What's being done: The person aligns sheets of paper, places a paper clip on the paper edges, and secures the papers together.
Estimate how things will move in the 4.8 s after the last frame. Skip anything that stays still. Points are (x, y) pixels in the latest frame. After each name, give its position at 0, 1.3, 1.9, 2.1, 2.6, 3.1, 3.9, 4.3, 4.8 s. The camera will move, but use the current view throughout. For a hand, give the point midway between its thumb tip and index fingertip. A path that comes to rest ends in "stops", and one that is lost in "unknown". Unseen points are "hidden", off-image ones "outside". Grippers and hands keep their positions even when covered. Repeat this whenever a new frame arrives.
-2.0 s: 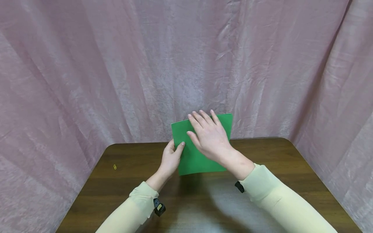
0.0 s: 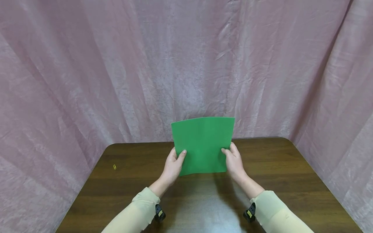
stack of green paper sheets: (203, 146) (201, 158) (201, 166) (202, 168) (203, 169) stops
left hand: (184, 147) (182, 155) (182, 164) (182, 165) (183, 166) (181, 161) stops
right hand: (220, 145) (218, 155) (218, 163) (218, 164) (218, 165) (218, 166) (219, 161) stops

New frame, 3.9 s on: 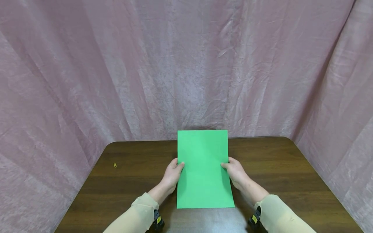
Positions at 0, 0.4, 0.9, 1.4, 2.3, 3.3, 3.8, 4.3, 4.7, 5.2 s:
left hand: (181, 160) (182, 160) (181, 160) (181, 161) (181, 161) (168, 161) (155, 168) (135, 170) (126, 171) (122, 171)

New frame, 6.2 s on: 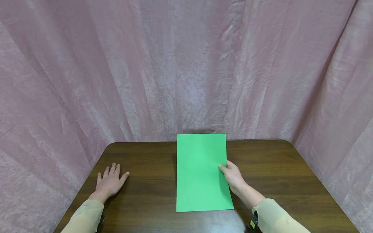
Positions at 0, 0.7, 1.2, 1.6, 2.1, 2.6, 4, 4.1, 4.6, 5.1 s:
left hand: (123, 168) (126, 168) (136, 168) unknown

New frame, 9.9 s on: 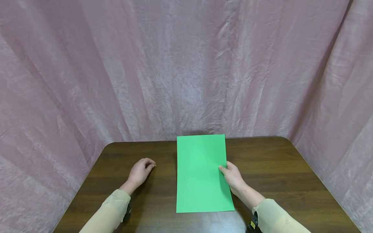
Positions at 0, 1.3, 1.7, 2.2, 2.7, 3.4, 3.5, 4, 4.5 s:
yellow paper clip: (155, 166) (155, 160) (157, 158) (159, 157) (161, 154) (164, 149) (165, 148) (167, 147) (169, 145)
left hand: (153, 165) (153, 159) (154, 157) (156, 155) (157, 151) (160, 147) (161, 146) (164, 144) (164, 143)

